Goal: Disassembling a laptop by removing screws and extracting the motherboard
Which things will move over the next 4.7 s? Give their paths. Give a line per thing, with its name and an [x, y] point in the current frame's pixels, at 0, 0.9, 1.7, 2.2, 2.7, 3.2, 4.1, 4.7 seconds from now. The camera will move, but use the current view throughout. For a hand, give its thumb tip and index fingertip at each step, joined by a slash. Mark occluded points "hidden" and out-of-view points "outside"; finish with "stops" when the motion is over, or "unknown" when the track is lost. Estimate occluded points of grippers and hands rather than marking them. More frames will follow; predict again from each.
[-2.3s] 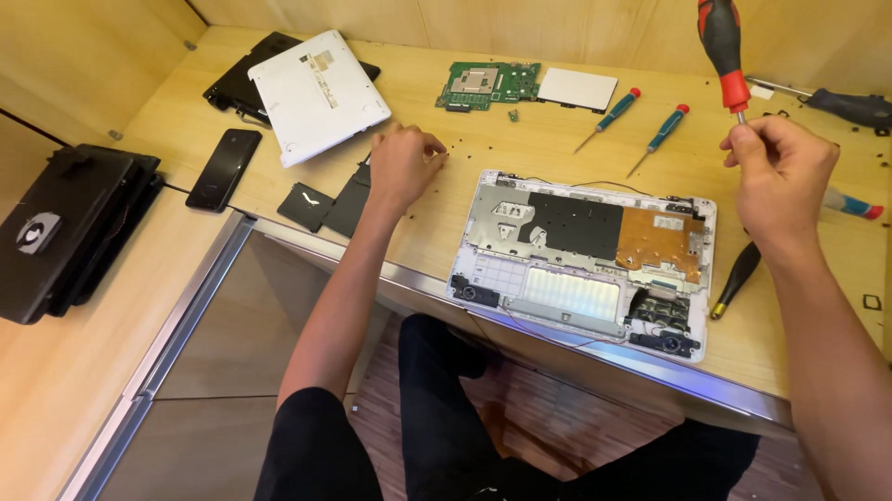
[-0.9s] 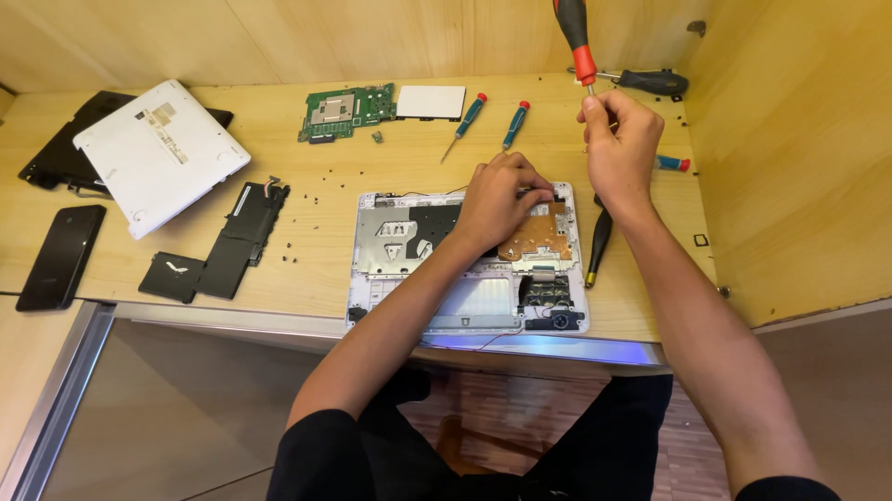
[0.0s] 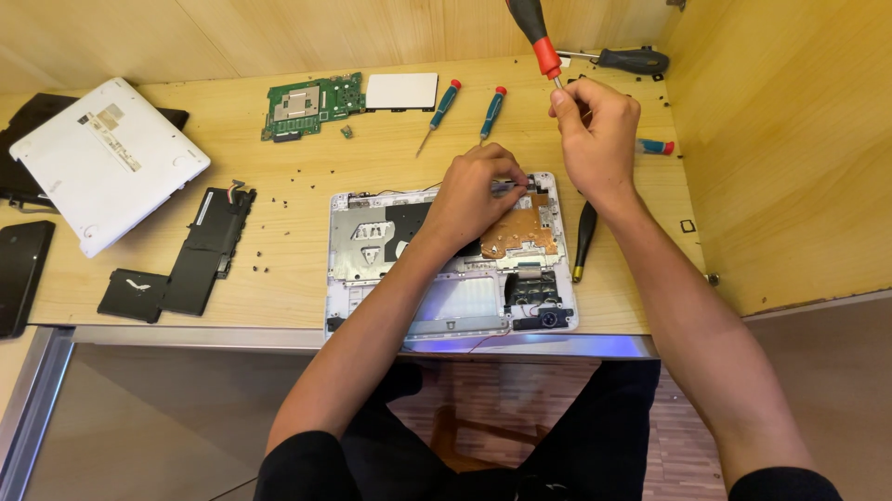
large red and black screwdriver: [545, 52] [538, 56] [547, 49] [549, 49] [550, 43] [554, 42] [545, 51] [565, 64]
left hand: [525, 188]/[524, 188] [527, 187]/[527, 188] [531, 184]/[527, 186] [520, 178]/[521, 184] [524, 181]/[519, 187] [521, 174]/[516, 188] [532, 183]/[529, 174] [532, 180]/[541, 175]
right hand: [555, 93]/[554, 118] [550, 95]/[553, 120] [560, 87]/[557, 117] [561, 84]/[557, 116] [563, 84]/[558, 114] [566, 83]/[561, 112] [557, 93]/[557, 120] [543, 117]/[547, 122]

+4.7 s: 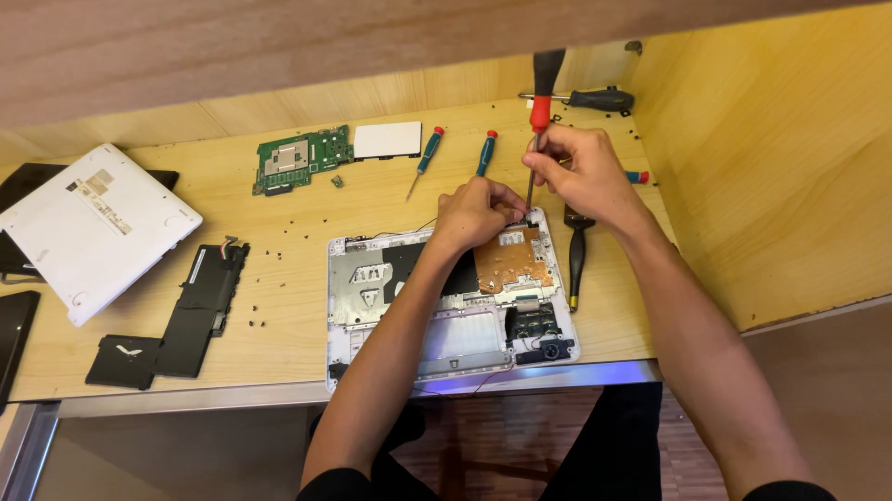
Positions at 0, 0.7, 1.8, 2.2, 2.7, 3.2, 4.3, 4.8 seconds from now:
large red and black screwdriver: [541, 109] [531, 132] [532, 129] [534, 143] [527, 146] [540, 144] [535, 139] [536, 135]
left hand: [520, 215]/[528, 210] [517, 216]/[525, 211] [518, 216]/[525, 208] [517, 217]/[525, 204] [544, 223]/[536, 213] [540, 213]/[541, 203] stops
right hand: [525, 157]/[529, 161] [520, 185]/[523, 190] [522, 184]/[525, 187] [518, 194]/[526, 190] [511, 204]/[516, 202] [527, 191]/[526, 194] stops

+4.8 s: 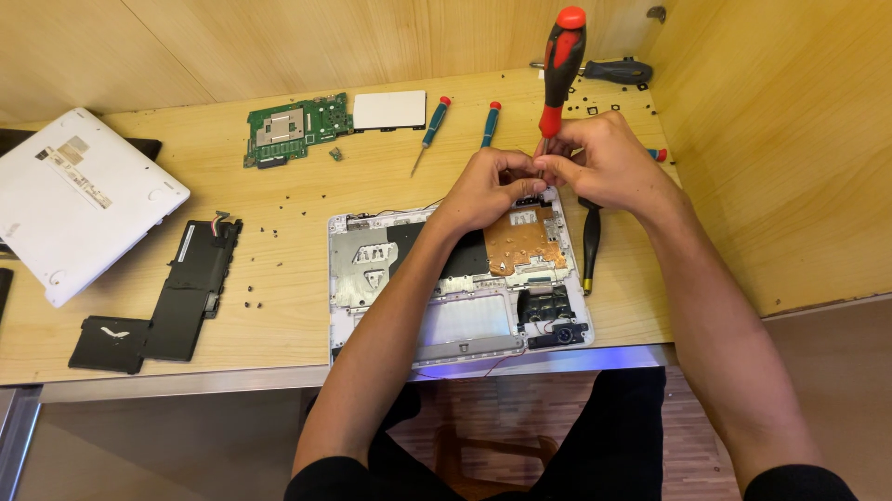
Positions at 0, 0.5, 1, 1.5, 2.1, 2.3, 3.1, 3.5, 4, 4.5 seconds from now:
large red and black screwdriver: [553, 106] [555, 109] [560, 118] [563, 115] [562, 114] [586, 92] [604, 88] [563, 112] [547, 109] [567, 106]
small teal screwdriver with red cap: [489, 132] [489, 132] [489, 132] [489, 132] [489, 132] [489, 132] [470, 126] [466, 131] [483, 136] [496, 144]
left hand: [553, 189]/[555, 181] [552, 190]/[552, 182] [553, 197]/[546, 183] [555, 196]/[547, 183] [555, 194]/[549, 181] [540, 192]/[541, 173] [514, 176]/[520, 169] [507, 191]/[519, 185] [512, 201]/[522, 192] [513, 204]/[522, 192]
right hand: [540, 160]/[548, 167] [540, 163]/[542, 166] [537, 173]/[534, 169] [540, 169]/[536, 167] [540, 167]/[536, 164] [549, 151]/[549, 146] [557, 129]/[558, 126] [539, 163]/[535, 159] [547, 156]/[547, 160] [550, 147]/[548, 148]

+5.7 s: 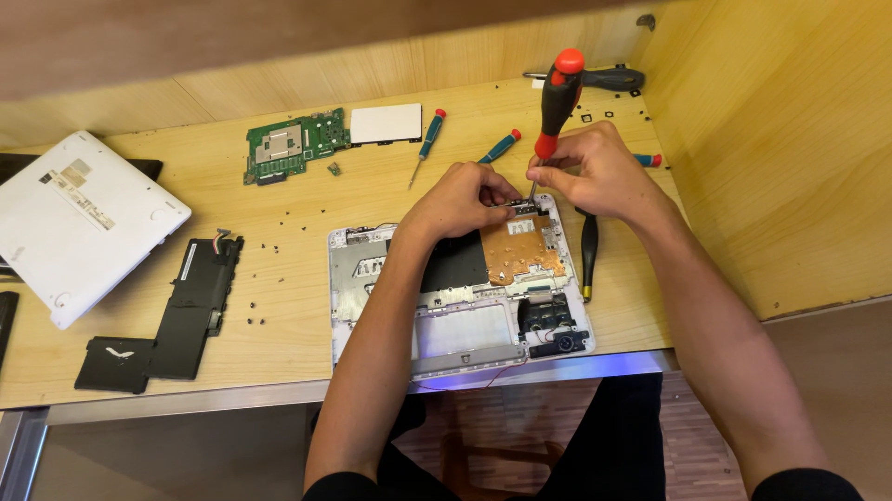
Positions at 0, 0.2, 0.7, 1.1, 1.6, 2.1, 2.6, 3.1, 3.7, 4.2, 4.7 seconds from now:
large red and black screwdriver: [549, 132] [550, 134] [566, 118] [567, 117] [576, 111] [572, 110] [575, 108] [569, 113] [572, 111] [574, 102] [568, 101]
left hand: [512, 219]/[519, 200] [512, 218]/[520, 199] [517, 214]/[526, 194] [526, 221]/[529, 203] [527, 213]/[530, 203] stops
right hand: [534, 172]/[529, 170] [534, 174]/[531, 171] [541, 165]/[541, 164] [543, 165]/[540, 165] [548, 159]/[547, 159] [547, 157]/[544, 154] [548, 153]/[544, 149] stops

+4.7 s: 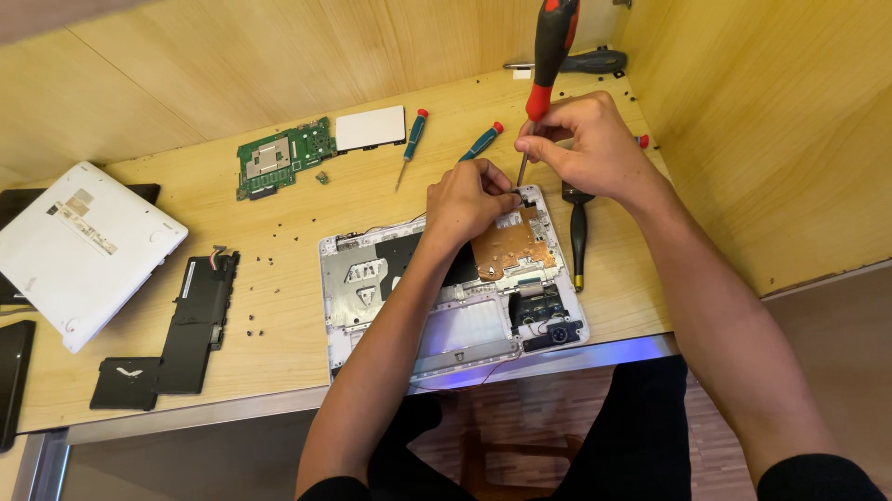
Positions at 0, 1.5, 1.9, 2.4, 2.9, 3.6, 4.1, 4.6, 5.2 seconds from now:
large red and black screwdriver: [541, 90] [524, 109] [523, 110] [523, 109] [525, 109] [522, 111] [520, 108] [522, 105] [523, 100]
right hand: [521, 142]/[523, 141] [517, 161]/[520, 165] [515, 161]/[518, 166] [514, 163]/[521, 166] [518, 161]/[523, 164] [514, 163]/[518, 165] [514, 161]/[521, 166] [507, 158]/[529, 171] [508, 155]/[530, 174]

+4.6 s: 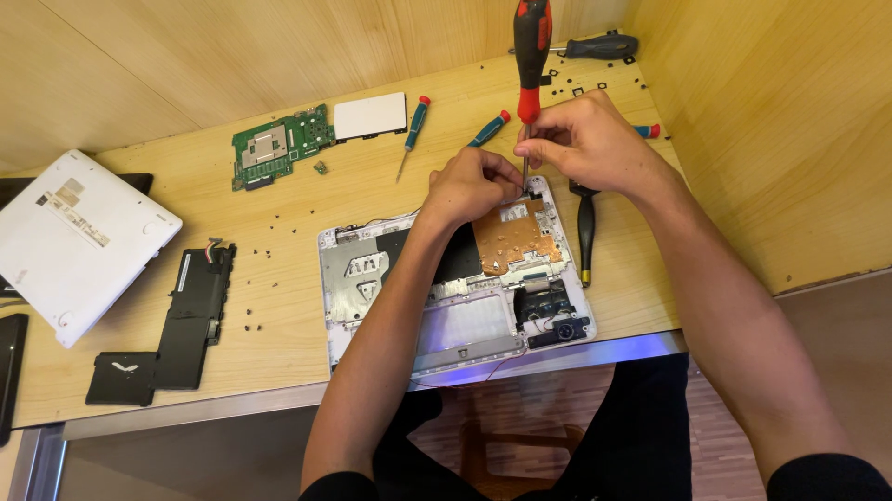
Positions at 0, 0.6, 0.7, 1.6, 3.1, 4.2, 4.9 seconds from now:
large red and black screwdriver: [530, 92] [531, 86] [531, 85] [540, 105] [549, 98] [571, 88] [548, 91]
left hand: [512, 192]/[526, 187] [514, 191]/[526, 184] [515, 191]/[526, 185] [521, 191]/[529, 176] [534, 187]/[542, 181] [509, 183]/[536, 166] [522, 197]/[534, 166]
right hand: [514, 148]/[536, 161] [514, 144]/[537, 165] [516, 143]/[534, 162] [522, 163]/[526, 161] [512, 169]/[528, 168] [526, 146]/[532, 147] [513, 147]/[526, 158]

